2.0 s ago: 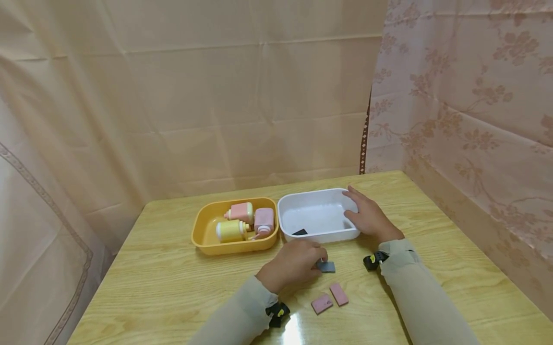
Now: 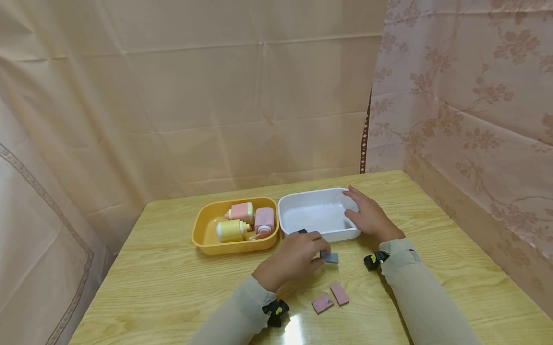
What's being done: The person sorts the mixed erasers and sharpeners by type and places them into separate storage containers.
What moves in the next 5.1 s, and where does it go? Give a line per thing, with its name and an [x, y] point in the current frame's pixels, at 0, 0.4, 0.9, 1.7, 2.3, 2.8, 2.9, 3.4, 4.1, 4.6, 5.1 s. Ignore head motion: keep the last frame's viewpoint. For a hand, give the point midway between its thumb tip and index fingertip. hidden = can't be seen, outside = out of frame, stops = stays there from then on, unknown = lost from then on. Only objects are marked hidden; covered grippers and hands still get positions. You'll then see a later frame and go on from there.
gray eraser: [329, 257] [327, 250] [326, 245] [320, 233] [316, 227] [313, 225] [312, 224] [309, 222] stops
left hand: [328, 258] [325, 253] [324, 248] [317, 237] [313, 232] [309, 230] [308, 230] [305, 228] stops

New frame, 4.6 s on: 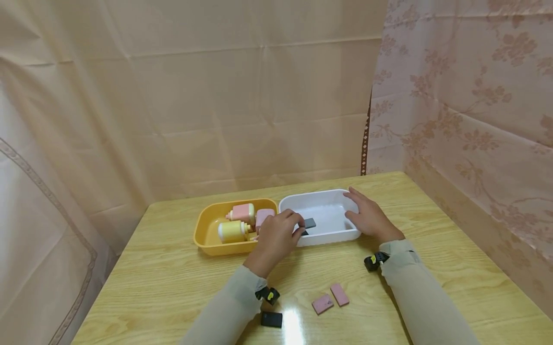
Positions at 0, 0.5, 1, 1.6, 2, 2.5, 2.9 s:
gray eraser: [308, 223] [307, 222] hidden hidden hidden [300, 234] [300, 234]
left hand: [305, 229] [304, 227] [305, 227] [305, 224] [301, 227] [289, 235] [277, 252]

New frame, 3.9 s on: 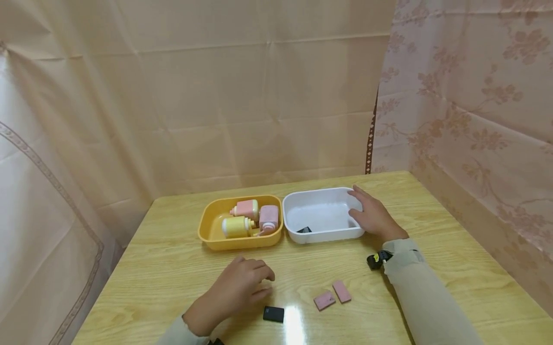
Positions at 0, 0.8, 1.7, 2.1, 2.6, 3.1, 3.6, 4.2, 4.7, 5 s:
black eraser: [274, 314] [274, 314] [274, 313] [275, 308] [277, 303] [279, 285] [283, 270] [290, 253] [296, 237] [298, 231]
left hand: [274, 287] [272, 305] [271, 313] [270, 310] [272, 303] [274, 287] [278, 275] [284, 258] [290, 242] [291, 236]

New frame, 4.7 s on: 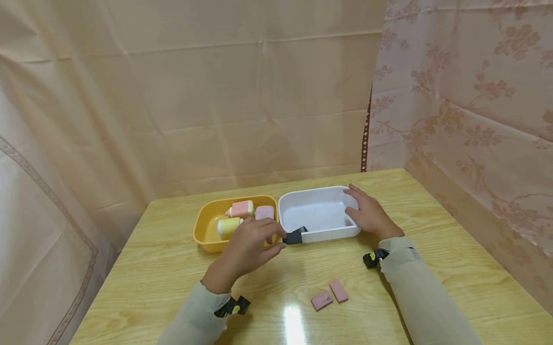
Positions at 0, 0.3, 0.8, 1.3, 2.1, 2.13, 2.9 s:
black eraser: [292, 238] [293, 231] [293, 217] [293, 196] [294, 193] [294, 192] [297, 197]
left hand: [286, 243] [287, 237] [287, 223] [288, 203] [289, 201] stops

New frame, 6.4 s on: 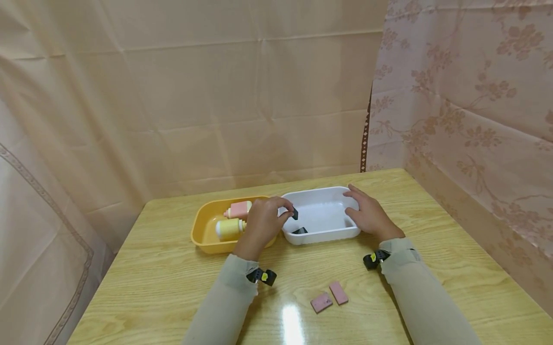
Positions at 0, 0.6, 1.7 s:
black eraser: [295, 214] [295, 216] [291, 226]

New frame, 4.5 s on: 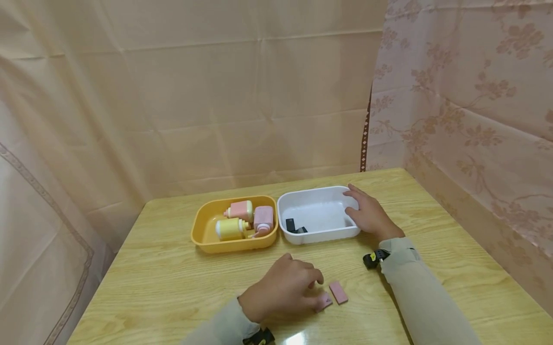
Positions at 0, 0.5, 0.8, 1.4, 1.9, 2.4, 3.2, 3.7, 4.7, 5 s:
pink eraser with a dark mark: [323, 302] [323, 302] [323, 301] [323, 300] [323, 299] [321, 296] [319, 283] [318, 275] [317, 258] [316, 255]
left hand: [326, 293] [322, 301] [321, 305] [319, 302] [319, 300] [318, 297] [316, 285] [314, 279] [314, 264] [312, 258]

